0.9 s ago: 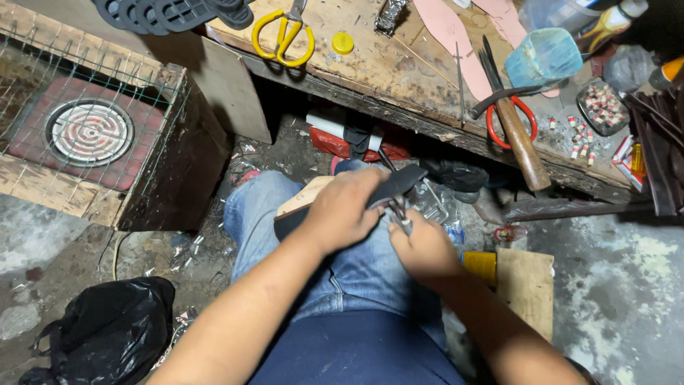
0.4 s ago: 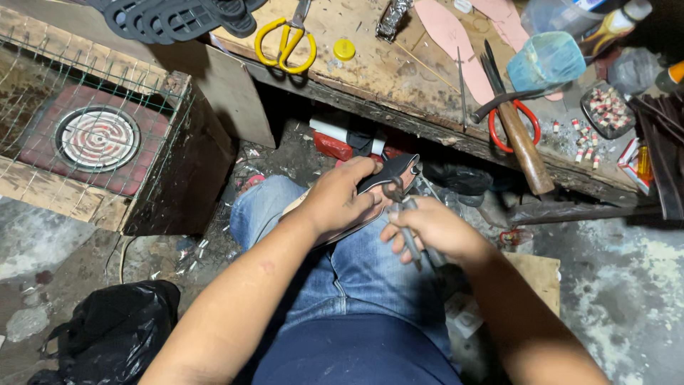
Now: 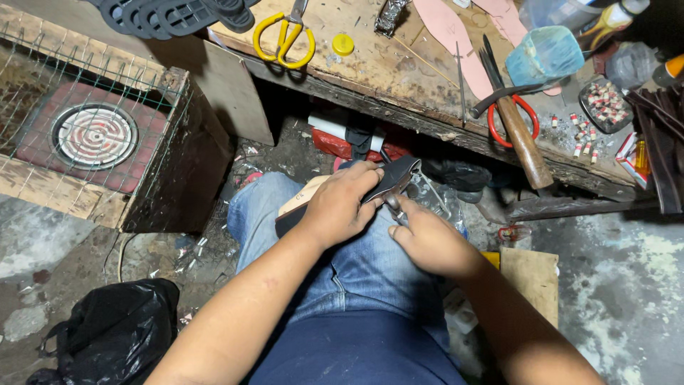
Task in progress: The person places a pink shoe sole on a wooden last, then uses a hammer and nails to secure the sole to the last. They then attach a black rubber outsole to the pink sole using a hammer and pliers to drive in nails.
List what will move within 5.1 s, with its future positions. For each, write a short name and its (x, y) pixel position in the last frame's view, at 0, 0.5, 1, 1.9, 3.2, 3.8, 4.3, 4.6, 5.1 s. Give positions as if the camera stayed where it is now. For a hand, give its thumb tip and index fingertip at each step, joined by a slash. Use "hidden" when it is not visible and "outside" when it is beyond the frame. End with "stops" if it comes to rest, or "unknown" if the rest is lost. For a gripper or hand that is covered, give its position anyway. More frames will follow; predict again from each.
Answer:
black shoe on wooden last: (347, 197) (354, 194) (355, 202) (357, 191) (340, 231) (344, 233) (298, 194) (279, 197) (290, 217)
metal lasting pliers: (398, 213) (395, 215) (388, 211) (425, 205) (409, 284) (409, 284) hidden hidden hidden
left hand: (376, 204)/(380, 175) (379, 202)/(377, 171) (377, 191)/(386, 167) (371, 200)/(369, 161) (324, 230)/(347, 204) (325, 248)/(342, 207) (267, 175)/(291, 160) (244, 181)/(270, 166) (244, 201)/(285, 186)
right hand: (393, 228)/(393, 196) (395, 232)/(402, 217) (393, 228)/(401, 220) (414, 225)/(421, 203) (391, 220)/(399, 181) (394, 198)/(393, 165) (354, 232)/(347, 197) (337, 239)/(329, 200) (316, 260)/(317, 226)

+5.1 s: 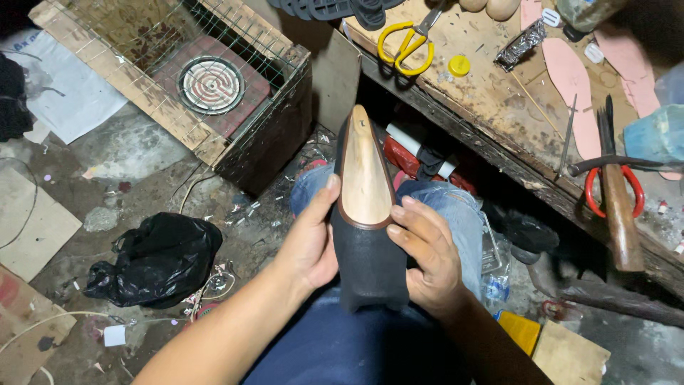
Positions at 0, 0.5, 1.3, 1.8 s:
black shoe on wooden last: (367, 211) (355, 220) (358, 187) (400, 204)
left hand: (332, 182)/(369, 181) (326, 227)/(307, 205) (366, 199)/(340, 157) (360, 245)/(356, 213)
right hand: (376, 259)/(394, 228) (372, 216)/(370, 189) (349, 245)/(373, 197) (426, 214)/(395, 195)

